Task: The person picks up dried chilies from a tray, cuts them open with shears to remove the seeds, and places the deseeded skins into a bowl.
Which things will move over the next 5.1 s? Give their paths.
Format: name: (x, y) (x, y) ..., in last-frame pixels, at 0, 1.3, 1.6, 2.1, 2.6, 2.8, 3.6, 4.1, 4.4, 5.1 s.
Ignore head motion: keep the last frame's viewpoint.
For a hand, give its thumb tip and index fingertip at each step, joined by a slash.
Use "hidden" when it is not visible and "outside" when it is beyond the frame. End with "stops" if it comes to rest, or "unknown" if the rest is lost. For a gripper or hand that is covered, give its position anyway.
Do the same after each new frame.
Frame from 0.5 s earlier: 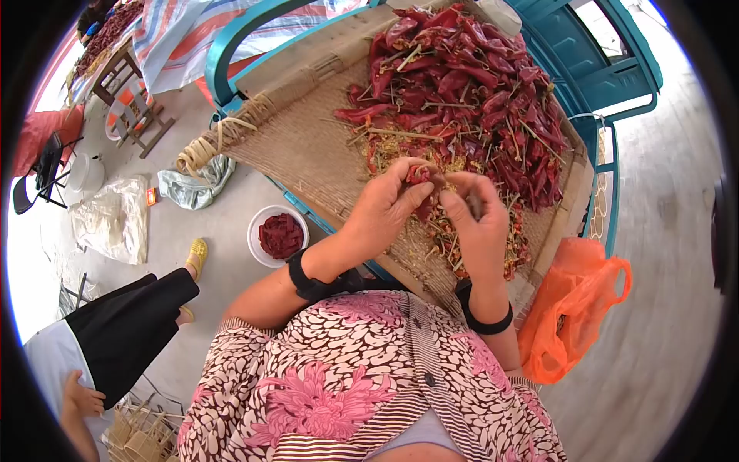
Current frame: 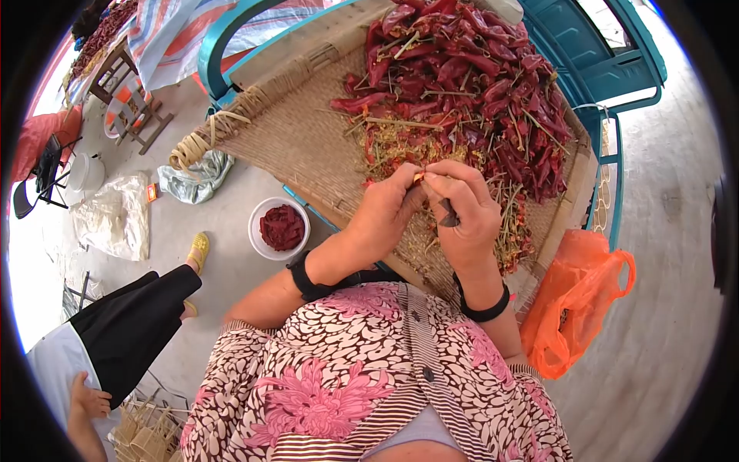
dried red chili: (419, 180) (406, 201) (413, 197) (417, 203) (420, 216) (425, 208) (432, 212) (431, 211) (432, 212) (433, 205)
small blue-handled shears: (448, 213) (485, 197) (460, 214) (451, 214) (456, 253) (455, 258) (454, 257) (455, 252) (454, 261) (460, 214)
left hand: (427, 192)/(430, 177) (412, 196)/(426, 204) (409, 193)/(413, 193) (414, 203)/(415, 201) (420, 221)/(418, 224) (423, 209)/(426, 217) (430, 198)/(440, 207) (423, 198)/(426, 209) (423, 191)/(423, 219) (428, 196)/(436, 202)
right hand: (427, 185)/(432, 178) (470, 190)/(484, 188) (439, 223)/(454, 198) (437, 225)/(448, 201) (433, 227)/(427, 238) (449, 212)/(434, 238) (467, 220)/(447, 246) (465, 216)/(450, 246) (470, 214)/(468, 249) (450, 224)/(459, 204)

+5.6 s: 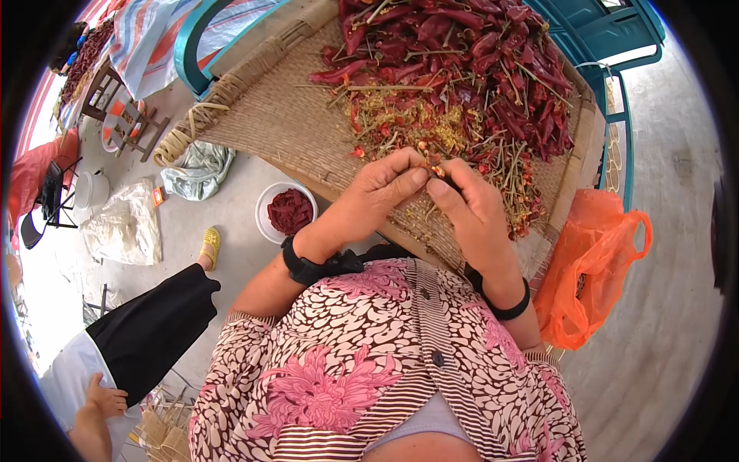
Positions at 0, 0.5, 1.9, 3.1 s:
dried red chili: (425, 173) (374, 227) hidden hidden
small blue-handled shears: (449, 182) (481, 189) (449, 216) (557, 180)
long dried red chili: (337, 75) (337, 75) (328, 55) (493, 182)
left hand: (422, 172)/(430, 179) (369, 223)/(388, 214) (327, 87)/(324, 76) (476, 169)/(478, 152)
right hand: (430, 187)/(437, 181) (495, 157)/(469, 162) (435, 226)/(435, 210) (550, 176)/(555, 172)

